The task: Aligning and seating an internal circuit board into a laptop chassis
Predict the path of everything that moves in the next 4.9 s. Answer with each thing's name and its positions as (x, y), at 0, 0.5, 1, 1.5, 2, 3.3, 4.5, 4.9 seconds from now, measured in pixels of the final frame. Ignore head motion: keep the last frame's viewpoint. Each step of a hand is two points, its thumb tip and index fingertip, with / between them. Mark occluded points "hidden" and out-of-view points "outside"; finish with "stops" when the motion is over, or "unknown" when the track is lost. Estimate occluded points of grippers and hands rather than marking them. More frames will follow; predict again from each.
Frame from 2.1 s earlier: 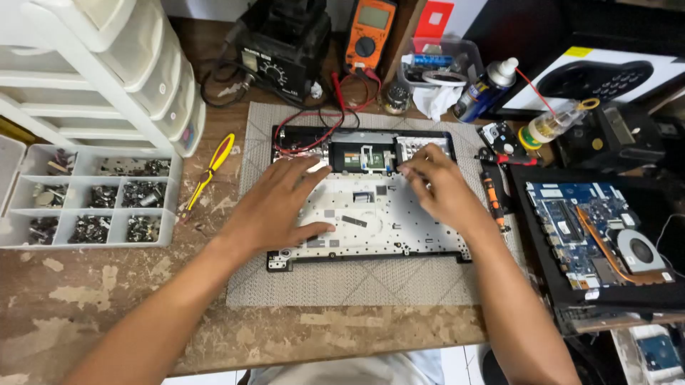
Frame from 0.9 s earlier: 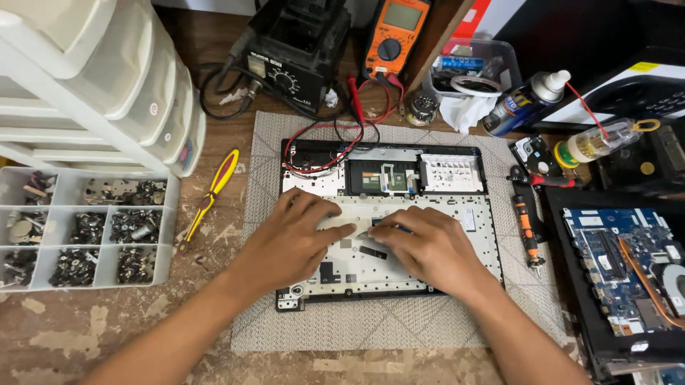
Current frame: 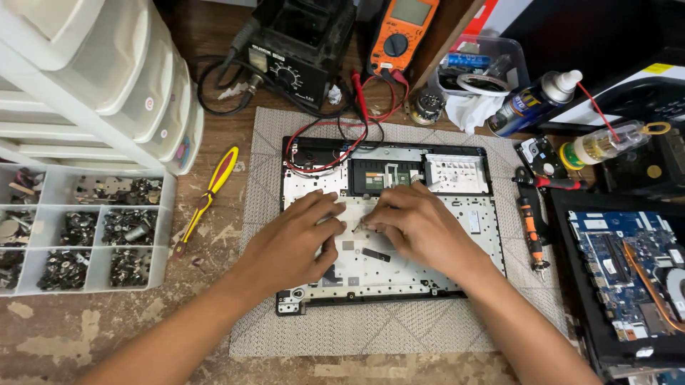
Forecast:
small blue-handled precision tool: (377, 217) (377, 216) (389, 211) (386, 212) (477, 168) (373, 251) (376, 250) (380, 251)
left hand: (329, 239)/(333, 241) (329, 238)/(337, 236) (328, 238)/(338, 234) (329, 235)/(339, 217) (330, 241)/(346, 230) (326, 257)/(339, 233) (343, 267)/(339, 251) (346, 271)/(342, 252)
right hand: (380, 224)/(370, 233) (379, 222)/(366, 231) (388, 224)/(365, 230) (393, 225)/(358, 228) (471, 181)/(440, 169) (377, 258)/(371, 262) (386, 258)/(378, 268) (387, 261)/(370, 265)

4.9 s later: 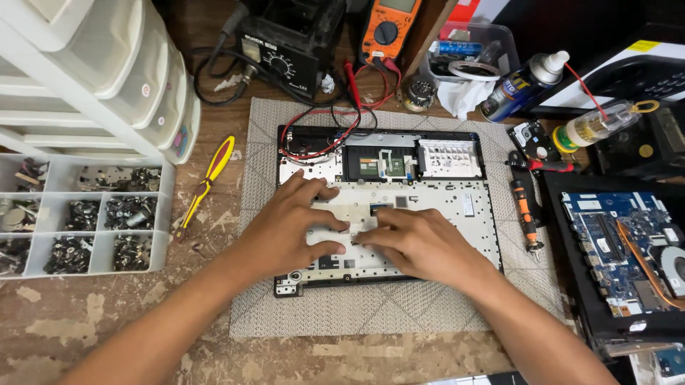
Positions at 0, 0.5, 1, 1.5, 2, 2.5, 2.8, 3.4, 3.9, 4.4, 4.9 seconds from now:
small blue-handled precision tool: (375, 233) (371, 235) (418, 212) (399, 246) (379, 236) (376, 243) (387, 243) (396, 241) (404, 229) (377, 252) (344, 260)
left hand: (342, 253)/(338, 236) (341, 251)/(337, 235) (341, 253)/(336, 236) (340, 255)/(334, 247) (336, 273)/(336, 247) (339, 273)/(336, 245) (340, 274)/(336, 244) (340, 274)/(336, 242) (342, 275)/(331, 260) (330, 216)/(327, 219) (329, 207)/(327, 214)
right hand: (382, 243)/(365, 247) (396, 251)/(356, 249) (400, 214)/(381, 202) (386, 251)/(374, 248) (389, 247)/(372, 253) (391, 252)/(371, 258) (384, 252)/(370, 257) (384, 247)/(375, 247) (380, 234)/(377, 231) (357, 258)/(351, 250) (334, 258)/(328, 255)

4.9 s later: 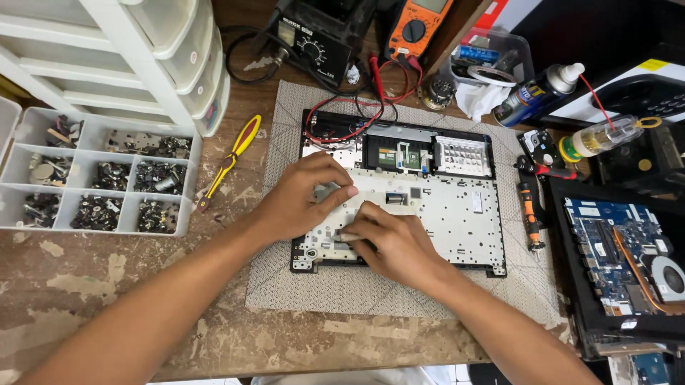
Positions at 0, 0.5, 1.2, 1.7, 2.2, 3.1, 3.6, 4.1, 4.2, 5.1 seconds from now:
small blue-handled precision tool: (362, 242) (434, 182) (446, 177) (380, 190) (370, 189) (423, 207) (456, 210) (447, 210) (439, 209) (367, 197)
left hand: (353, 189)/(350, 196) (352, 194)/(350, 198) (324, 211)/(330, 193) (323, 225)/(313, 157) (318, 207)/(321, 181) (342, 179)/(332, 177) (452, 154)/(446, 148) (396, 166)/(399, 162) (365, 170)/(371, 167) (324, 207)/(328, 198)
right hand: (352, 239)/(346, 236) (436, 183)/(434, 161) (429, 181)/(434, 164) (373, 191)/(365, 188) (360, 190)/(358, 186) (404, 204)/(402, 201) (435, 208)/(437, 204) (427, 205)/(425, 204) (418, 203)/(413, 203) (358, 198)/(363, 202)

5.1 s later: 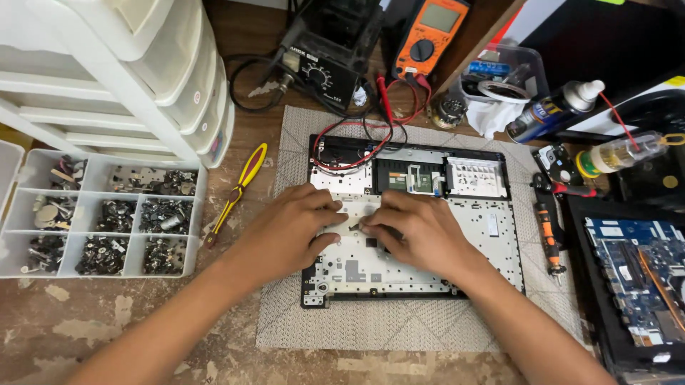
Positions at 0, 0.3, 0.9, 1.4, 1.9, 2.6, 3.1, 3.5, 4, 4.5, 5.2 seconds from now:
small blue-handled precision tool: (379, 228) (378, 225) (375, 222) (387, 219) (389, 208) (373, 224) (370, 233) (385, 236) (401, 229) (379, 237) (402, 211)
left hand: (334, 239)/(338, 229) (335, 239)/(341, 229) (334, 238)/(341, 220) (335, 237)/(344, 219) (334, 237)/(341, 219) (335, 238)/(338, 225) (347, 227)/(347, 225) (348, 229)/(347, 228) (342, 225)/(341, 222) (339, 214)/(341, 213) (337, 217)/(345, 215)
right hand: (369, 229)/(375, 234) (370, 225)/(375, 228) (381, 228)/(366, 234) (385, 231)/(356, 233) (384, 222)/(363, 219) (374, 227)/(369, 231) (377, 232)/(370, 238) (371, 241)/(370, 240) (380, 227)/(375, 225) (363, 239)/(356, 230) (398, 215)/(389, 201)

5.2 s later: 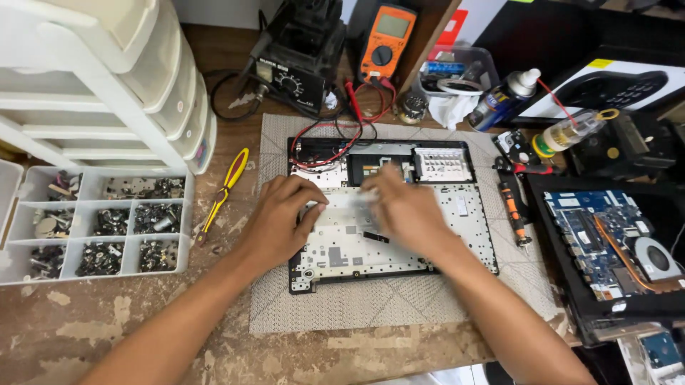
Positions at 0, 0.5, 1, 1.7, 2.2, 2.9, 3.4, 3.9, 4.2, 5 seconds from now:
small blue-handled precision tool: (377, 199) (444, 169) (394, 220) (356, 237) (351, 237) (353, 238) (372, 218) (359, 231) (360, 233) (355, 235)
left hand: (318, 210)/(325, 207) (326, 227)/(329, 220) (324, 240)/(329, 238) (328, 258)/(330, 229) (329, 262)/(331, 231) (329, 262)/(330, 231) (328, 259)/(329, 228) stops
right hand: (373, 203)/(365, 190) (436, 170)/(439, 160) (382, 219)/(371, 213) (357, 243)/(354, 248) (355, 242)/(352, 247) (355, 240)/(353, 246) (354, 234)/(348, 244) (362, 239)/(340, 242) (365, 238)/(341, 245) (360, 234)/(350, 238)

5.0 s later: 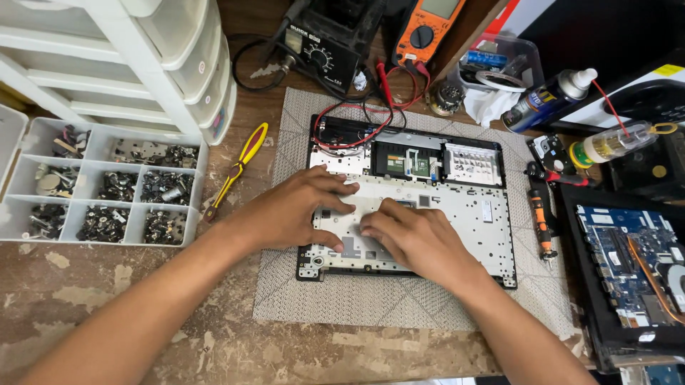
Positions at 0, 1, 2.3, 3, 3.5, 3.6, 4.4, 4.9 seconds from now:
small blue-handled precision tool: (371, 230) (364, 237) (369, 235) (374, 227) (404, 219) (403, 218) (401, 216) (413, 218)
left hand: (344, 254)/(346, 215) (329, 280)/(345, 219) (327, 283)/(345, 220) (332, 276)/(345, 220) (333, 254)/(351, 208) (332, 252)/(350, 201) (333, 253)/(354, 201) (330, 246)/(352, 201)
right hand: (378, 229)/(366, 232) (372, 237)/(367, 240) (357, 238)/(361, 240) (358, 227)/(357, 229) (371, 230)/(370, 223) (368, 233)/(364, 226) (366, 229)/(359, 236) (383, 221)/(374, 222)

